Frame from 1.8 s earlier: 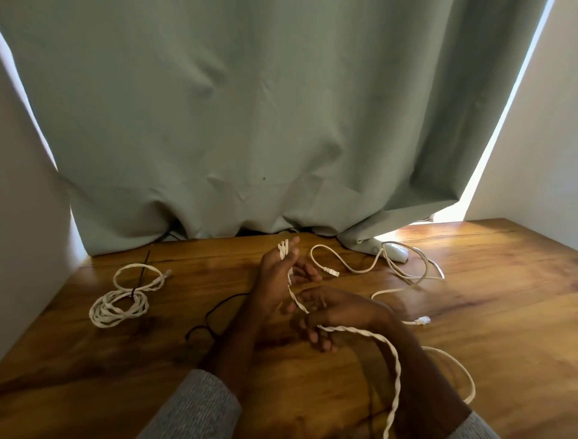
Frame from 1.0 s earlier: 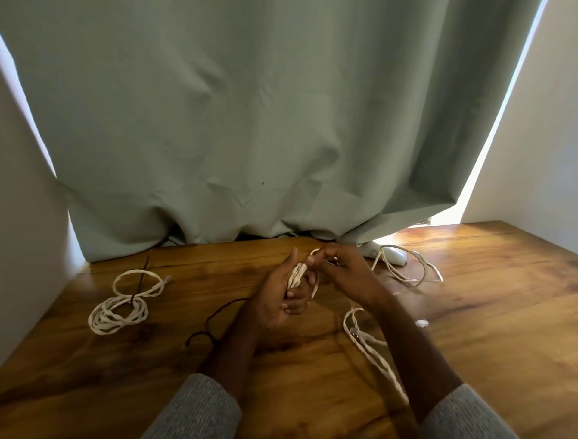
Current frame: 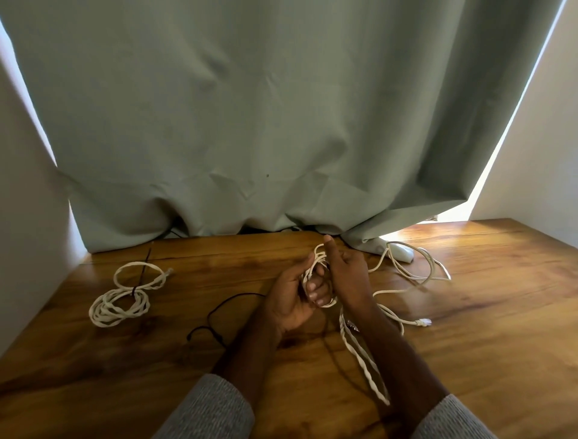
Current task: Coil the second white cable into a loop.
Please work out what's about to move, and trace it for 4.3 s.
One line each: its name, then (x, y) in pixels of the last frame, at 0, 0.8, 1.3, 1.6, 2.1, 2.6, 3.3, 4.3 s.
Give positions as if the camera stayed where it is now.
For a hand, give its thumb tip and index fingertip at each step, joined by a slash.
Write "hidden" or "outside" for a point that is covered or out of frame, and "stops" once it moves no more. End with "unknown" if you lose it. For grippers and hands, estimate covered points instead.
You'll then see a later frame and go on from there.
twisted white cable: (319, 276) (302, 266) (301, 281) (316, 281) (327, 292) (320, 294) (318, 260) (298, 267)
left hand: (314, 256)/(325, 274) (292, 245)/(315, 249) (300, 247)/(306, 248) (320, 259)/(328, 261) (323, 255)/(339, 289) (319, 261)/(331, 286) (302, 235)/(331, 241) (300, 244)/(311, 241)
right hand: (327, 237)/(331, 272) (309, 299)/(297, 277) (314, 316)/(302, 308) (324, 280)/(319, 288) (325, 269)/(333, 274) (324, 259)/(324, 264) (333, 252)/(325, 233) (314, 297)/(311, 304)

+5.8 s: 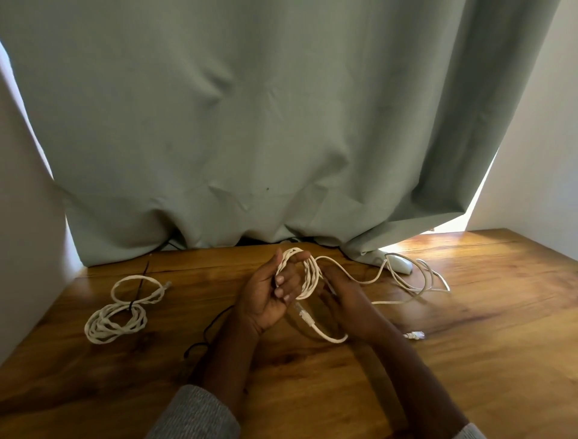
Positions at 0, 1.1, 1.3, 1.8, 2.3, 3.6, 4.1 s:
twisted white cable: (300, 273) (283, 270) (299, 274) (316, 277) (319, 300) (286, 289) (189, 308)
left hand: (284, 252)/(311, 258) (278, 246)/(293, 248) (298, 256)/(312, 259) (317, 271)/(332, 286) (324, 272)/(316, 296) (268, 259)/(286, 277) (177, 267)/(179, 289)
right hand: (317, 291)/(309, 268) (291, 295)/(298, 325) (291, 298)/(291, 321) (310, 278)/(316, 270) (321, 265)/(314, 291) (299, 260)/(289, 272) (240, 288)/(232, 298)

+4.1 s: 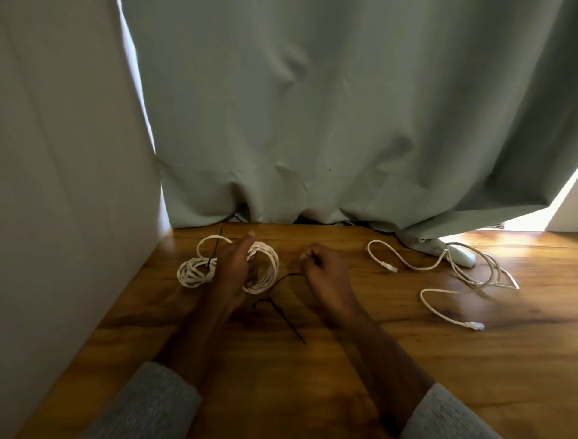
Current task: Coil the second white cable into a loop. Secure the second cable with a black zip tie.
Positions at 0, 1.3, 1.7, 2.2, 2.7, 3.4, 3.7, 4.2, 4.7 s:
twisted white cable: (260, 268) (296, 253) (296, 251) (301, 242) (309, 247) (303, 255) (307, 264) (320, 273) (322, 276)
black zip tie: (280, 314) (339, 267) (328, 250) (310, 247) (297, 231) (296, 225) (305, 226) (325, 235) (327, 243)
left hand: (252, 232)/(253, 251) (276, 222)/(285, 246) (274, 224)/(288, 242) (282, 227)/(292, 241) (295, 232)/(302, 242) (295, 234)/(308, 237) (304, 238)/(315, 243) (321, 247)/(325, 261) (319, 250)/(325, 266)
right hand: (303, 256)/(297, 264) (340, 264)/(337, 253) (341, 251)/(343, 249) (316, 256)/(322, 257) (306, 248)/(312, 252) (304, 251)/(305, 247) (310, 244)/(310, 240) (324, 231)/(319, 237) (329, 234)/(327, 224)

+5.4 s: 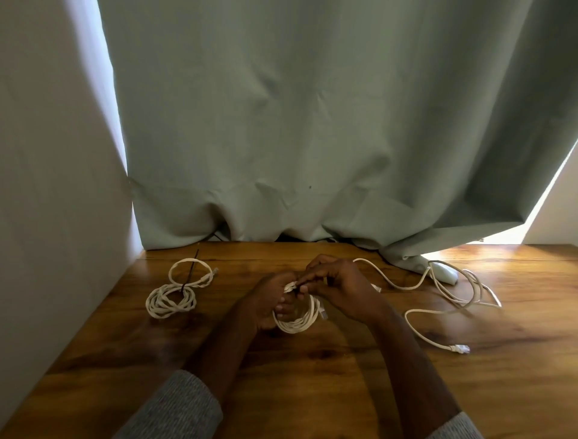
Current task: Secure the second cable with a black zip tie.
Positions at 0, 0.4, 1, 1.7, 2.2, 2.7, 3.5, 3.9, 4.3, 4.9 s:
twisted white cable: (297, 309) (304, 305) (304, 304) (301, 301) (300, 300) (301, 300) (305, 296) (312, 293) (315, 293) (308, 292)
black zip tie: (296, 287) (309, 278) (310, 283) (307, 279) (306, 277) (306, 278) (315, 267) (333, 261) (333, 263) (325, 260)
left hand: (300, 275)/(303, 293) (307, 268)/(309, 276) (310, 276)/(316, 282) (306, 271)/(311, 278) (305, 271)/(312, 277) (306, 271)/(312, 279) (313, 271)/(312, 274) (321, 274)/(325, 266) (332, 283)/(327, 270) (306, 265)/(311, 269)
right hand: (302, 287)/(296, 280) (317, 269)/(310, 272) (320, 264)/(317, 268) (322, 271)/(316, 268) (323, 272)/(318, 267) (318, 272)/(313, 268) (321, 258)/(319, 263) (350, 245)/(346, 248) (351, 247)/(345, 250) (326, 259)/(321, 266)

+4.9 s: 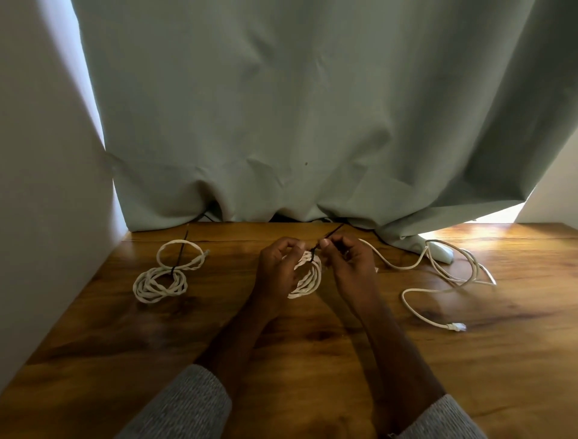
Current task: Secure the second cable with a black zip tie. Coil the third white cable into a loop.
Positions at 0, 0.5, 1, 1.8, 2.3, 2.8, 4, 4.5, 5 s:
twisted white cable: (305, 274) (307, 278) (308, 278) (302, 262) (212, 282) (205, 296) stops
black zip tie: (323, 241) (323, 239) (325, 232) (314, 230) (174, 245) (178, 265) (174, 273) stops
smooth white network cable: (439, 271) (439, 271) (439, 271) (439, 271) (439, 271) (439, 271) (439, 271) (440, 267) (427, 275)
white cable bundle with protruding loop: (166, 275) (166, 275) (166, 275) (166, 275) (166, 275) (153, 268) (162, 270) stops
left hand: (303, 247)/(308, 250) (306, 243)/(309, 250) (316, 253)/(316, 252) (309, 247)/(313, 242) (186, 259)/(185, 257) (178, 275)/(180, 275) (359, 268)/(352, 274) (342, 247)/(341, 261) (360, 238)/(388, 255)
right hand: (324, 240)/(319, 247) (322, 241)/(319, 248) (323, 237)/(318, 247) (315, 236)/(311, 247) (231, 271)/(237, 261) (223, 276)/(224, 280) (387, 276)/(382, 266) (356, 260)/(353, 265) (347, 271)/(343, 258)

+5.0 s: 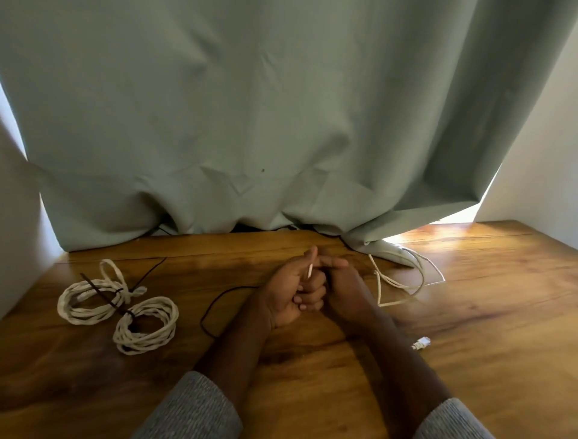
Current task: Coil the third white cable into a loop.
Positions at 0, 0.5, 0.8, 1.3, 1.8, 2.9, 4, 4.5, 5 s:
smooth white network cable: (390, 282) (384, 291) (394, 316) (381, 312) (379, 305) (338, 280) (306, 247) (288, 244) (273, 236)
left hand: (318, 249)/(348, 265) (292, 237)/(308, 234) (317, 256)/(323, 288) (316, 255)/(329, 290) (298, 242)/(328, 249) (310, 258)/(316, 276) (277, 213)/(315, 217) (251, 189)/(278, 189) (291, 219)/(287, 237)
right hand: (308, 283)/(304, 269) (300, 306)/(308, 304) (316, 288)/(323, 289) (327, 261)/(323, 280) (321, 275)/(313, 279) (332, 289)/(319, 287) (319, 275)/(313, 248) (300, 279)/(289, 250) (296, 272)/(287, 263)

